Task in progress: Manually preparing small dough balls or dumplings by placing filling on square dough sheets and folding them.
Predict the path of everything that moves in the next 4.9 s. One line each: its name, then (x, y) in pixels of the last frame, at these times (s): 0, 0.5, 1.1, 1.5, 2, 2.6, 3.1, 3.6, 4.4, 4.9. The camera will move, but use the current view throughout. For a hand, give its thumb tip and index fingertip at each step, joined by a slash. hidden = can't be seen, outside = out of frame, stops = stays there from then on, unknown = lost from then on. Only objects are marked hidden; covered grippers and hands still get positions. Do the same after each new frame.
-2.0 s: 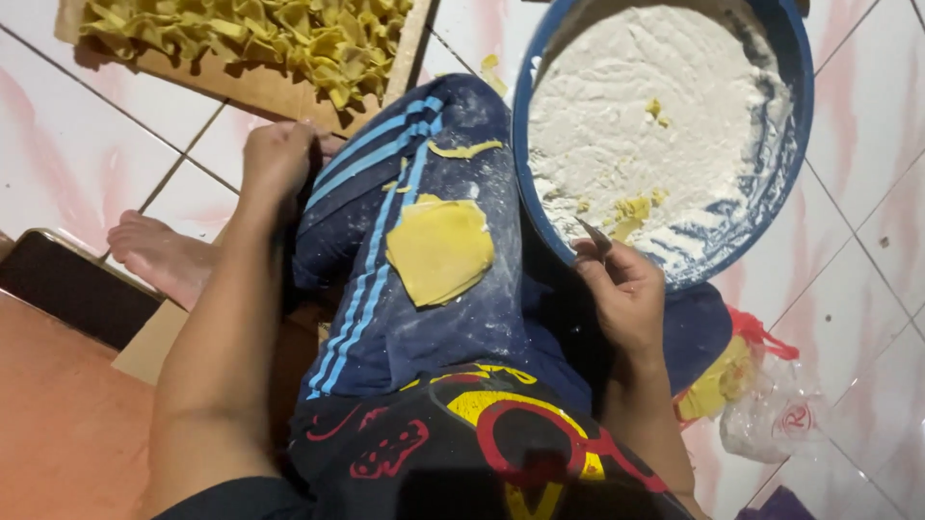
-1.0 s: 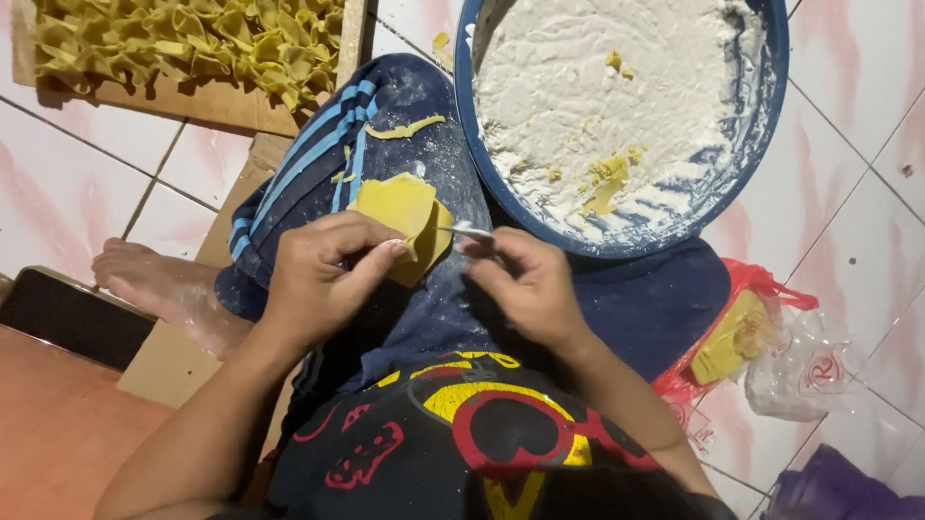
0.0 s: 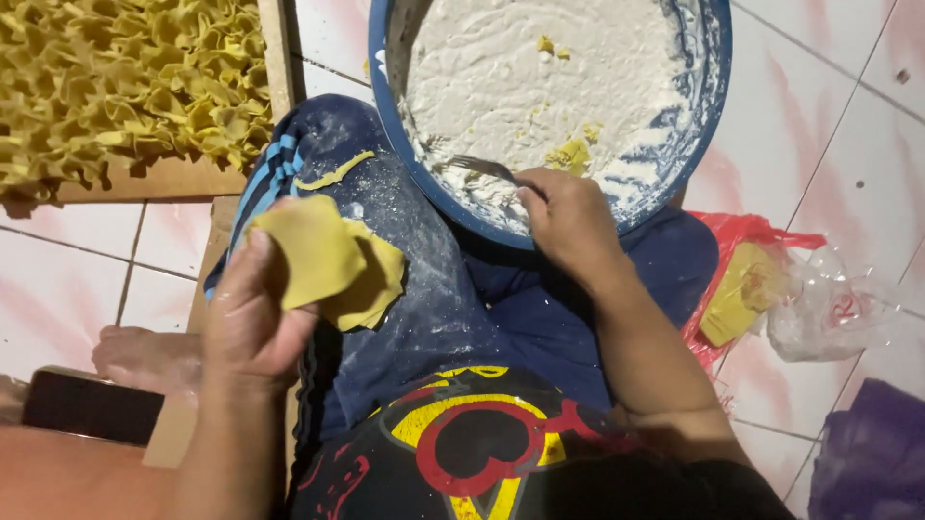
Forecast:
metal fork: (512, 176) (511, 188) (505, 179) (500, 190) (471, 203) (503, 229) (511, 247) (534, 246) (528, 205) (482, 226)
yellow dough wrapper: (311, 251) (336, 261) (334, 256) (338, 234) (412, 201) (416, 212) (452, 236) (461, 238) (478, 227) (455, 218)
left hand: (258, 238)/(280, 208) (302, 239)/(326, 212) (301, 233)/(326, 207) (311, 218)/(331, 182) (356, 182)/(391, 164) (364, 175)/(422, 164) (433, 194)/(465, 235) (449, 242)/(453, 214) (461, 234)/(462, 211) (418, 239)/(427, 196)
right hand: (525, 195)/(513, 182) (526, 193)/(513, 193) (515, 183)/(502, 188) (509, 201)/(497, 192) (477, 214)/(475, 202) (466, 234)/(464, 206) (454, 242)/(461, 215) (471, 235)/(470, 229) (473, 240)/(478, 209) (445, 226)/(444, 216)

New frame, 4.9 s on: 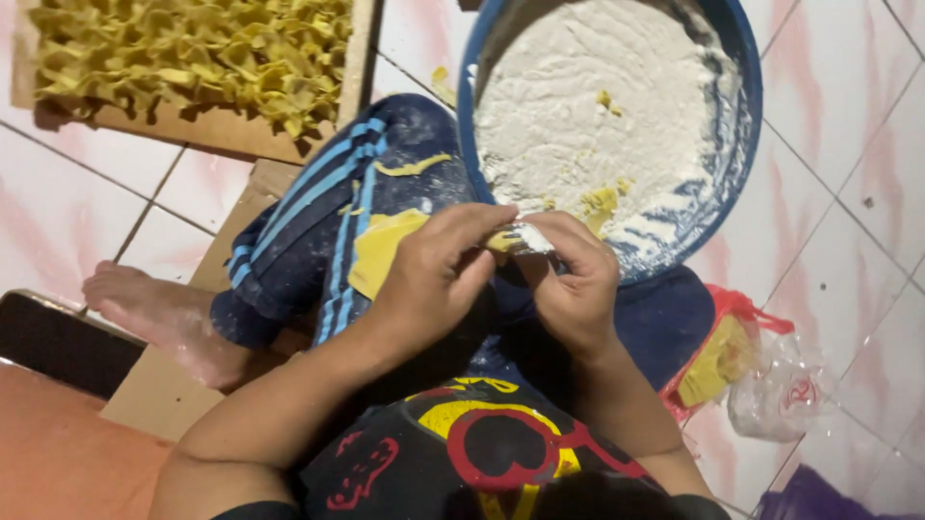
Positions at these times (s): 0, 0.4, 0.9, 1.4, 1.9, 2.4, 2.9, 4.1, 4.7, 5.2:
metal fork: (546, 248) (569, 218) (548, 216) (583, 215) (560, 214) (544, 229) (530, 227) (537, 259) (573, 247) (595, 241)
yellow dough wrapper: (504, 238) (267, 150) (313, 145) hidden hidden hidden hidden hidden hidden hidden
yellow dough wrapper: (384, 250) (384, 250) (384, 250) (384, 250) (415, 255) (378, 211) (430, 199) (477, 229) (500, 240) (520, 242)
left hand: (488, 248)/(509, 211) (271, 155)/(259, 150) (329, 152)/(319, 146) (309, 177)/(309, 164) (409, 309)/(412, 300) (319, 188)/(343, 199) (397, 181)/(425, 158) (438, 179)/(492, 216) (464, 220)/(490, 207) (492, 246)/(501, 220)
right hand: (512, 242)/(512, 233) (532, 226)/(528, 222) (515, 227)/(511, 225) (570, 227)/(570, 217) (566, 230)/(562, 223) (551, 234)/(545, 230) (536, 243)/(533, 228) (502, 239)/(502, 236) (509, 236)/(515, 233) (542, 245)/(539, 224)

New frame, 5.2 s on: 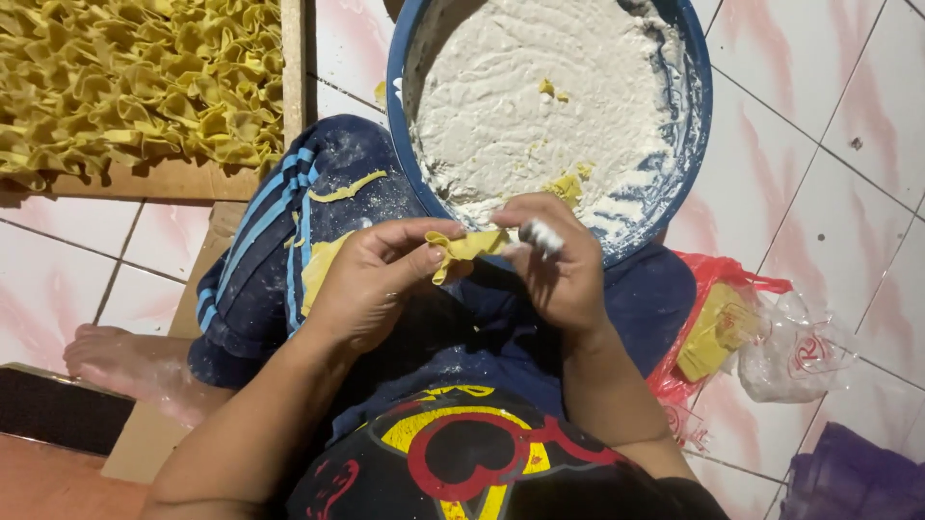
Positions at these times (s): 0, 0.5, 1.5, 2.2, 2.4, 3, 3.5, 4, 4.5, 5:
metal fork: (543, 235) (523, 225) (532, 202) (508, 201) (504, 202) (481, 205) (450, 223) (515, 203) (513, 203) (493, 234)
yellow dough wrapper: (464, 247) (481, 232) (260, 172) hidden hidden hidden hidden hidden hidden hidden
yellow dough wrapper: (324, 269) (324, 269) (324, 269) (356, 272) (357, 271) (345, 247) (390, 222) (335, 196) (357, 206) (421, 269)
left hand: (445, 253)/(453, 225) (462, 250)/(474, 217) (261, 180)/(247, 177) (386, 320)/(387, 302) (387, 315)/(389, 307) (300, 234)/(316, 221) (346, 200)/(376, 189) (272, 185)/(309, 167) (308, 187)/(364, 160) (391, 218)/(430, 244)
right hand: (490, 246)/(488, 225) (465, 251)/(484, 228) (495, 216)/(493, 206) (515, 202)/(510, 187) (508, 210)/(504, 198) (485, 218)/(480, 208) (456, 242)/(453, 224) (527, 215)/(520, 209) (526, 216)/(518, 208) (511, 233)/(505, 231)

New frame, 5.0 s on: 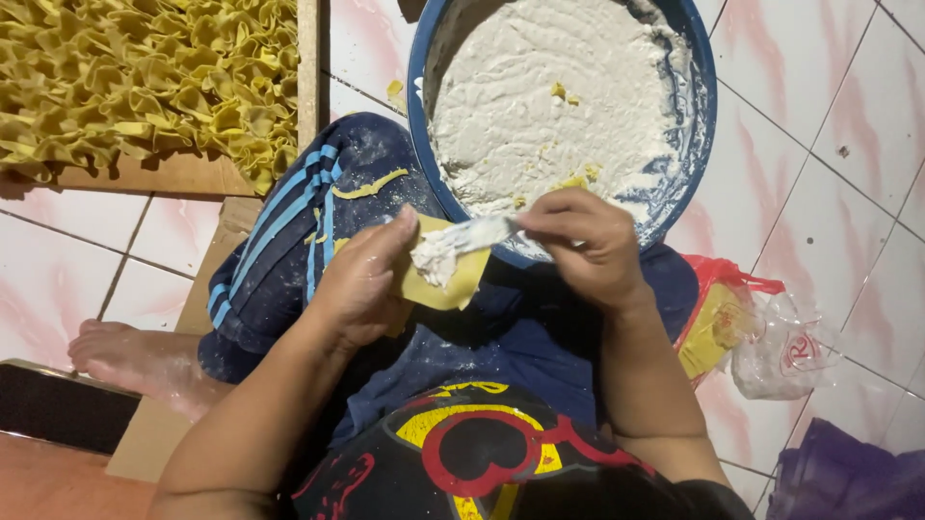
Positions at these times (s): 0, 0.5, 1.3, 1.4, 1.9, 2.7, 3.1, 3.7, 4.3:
metal fork: (509, 227) (529, 258) (558, 247) (555, 253) (548, 256) (535, 222) (517, 235) (576, 209) (564, 198)
yellow dough wrapper: (441, 261) (463, 243) (482, 237) (486, 245) (484, 251) (488, 234) (486, 255) (183, 171) (195, 154)
left hand: (407, 210)/(444, 237) (433, 195)/(473, 235) (469, 239)/(487, 224) (478, 248)/(486, 221) (471, 245)/(480, 221) (481, 242)/(481, 216) (485, 252)/(490, 225) (195, 174)/(170, 168) (211, 164)/(197, 154)
right hand: (526, 226)/(521, 224) (495, 240)/(490, 236) (513, 244)/(510, 236) (508, 251)/(506, 240) (499, 254)/(497, 240) (490, 252)/(504, 229) (490, 231)/(488, 230) (546, 216)/(546, 205) (553, 196)/(541, 196)

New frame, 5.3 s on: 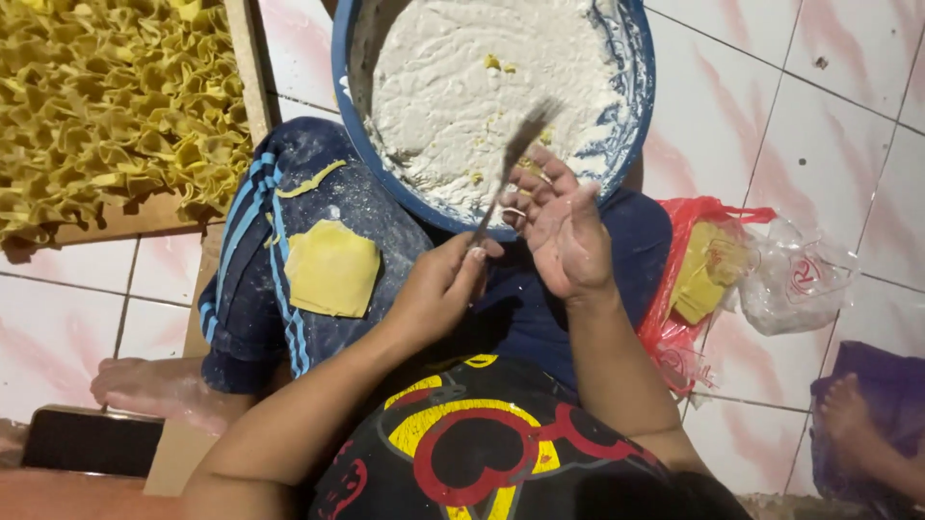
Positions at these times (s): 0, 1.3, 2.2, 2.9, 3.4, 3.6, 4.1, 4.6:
metal fork: (504, 179) (503, 192) (543, 186) (515, 205) (532, 169) (512, 176) (507, 170) (491, 193)
yellow dough wrapper: (332, 269) (332, 269) (329, 261) (294, 269) (289, 228) (310, 230) (314, 227) (320, 228)
left hand: (480, 251)/(499, 252) (463, 252)/(489, 239) (359, 298)/(353, 292) (278, 258)/(284, 265) (216, 231)/(265, 205) (262, 230)/(292, 216) (265, 231)/(300, 217) (272, 229)/(306, 213)
right hand: (597, 178)/(532, 147) (647, 157)/(586, 115) (538, 184)/(527, 198) (510, 207)/(494, 210) (542, 179)/(532, 182) (518, 182)/(517, 188) (514, 184)/(503, 181) (498, 203)/(494, 204)

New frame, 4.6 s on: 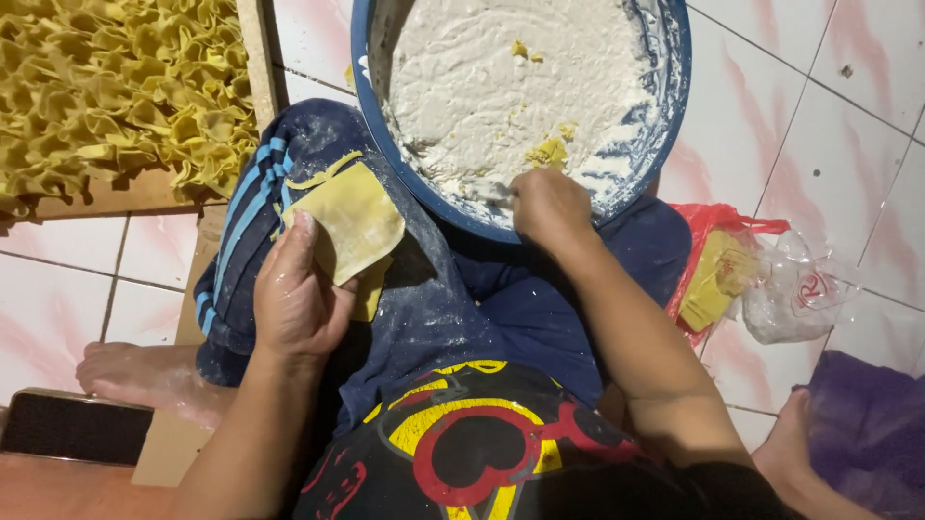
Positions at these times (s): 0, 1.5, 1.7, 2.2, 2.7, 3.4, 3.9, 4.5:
metal fork: (513, 189) (477, 200) (502, 178) (485, 217) (527, 202) (531, 172) (524, 158) (534, 163)
yellow dough wrapper: (350, 221) (392, 186) (401, 170) (464, 203) (469, 206) (479, 196) (401, 174) (171, 191)
left hand: (298, 217)/(332, 202) (338, 175)/(371, 159) (341, 155)/(379, 145) (424, 157)/(465, 169) (463, 192)/(470, 171) (477, 199)/(480, 175) (402, 188)/(402, 162) (171, 195)/(158, 195)
right hand: (520, 200)/(515, 200) (487, 210)/(478, 198) (500, 193)/(497, 176) (471, 205)/(463, 192) (481, 199)/(479, 193) (472, 213)/(484, 184) (485, 194)/(483, 167) (502, 186)/(499, 173)

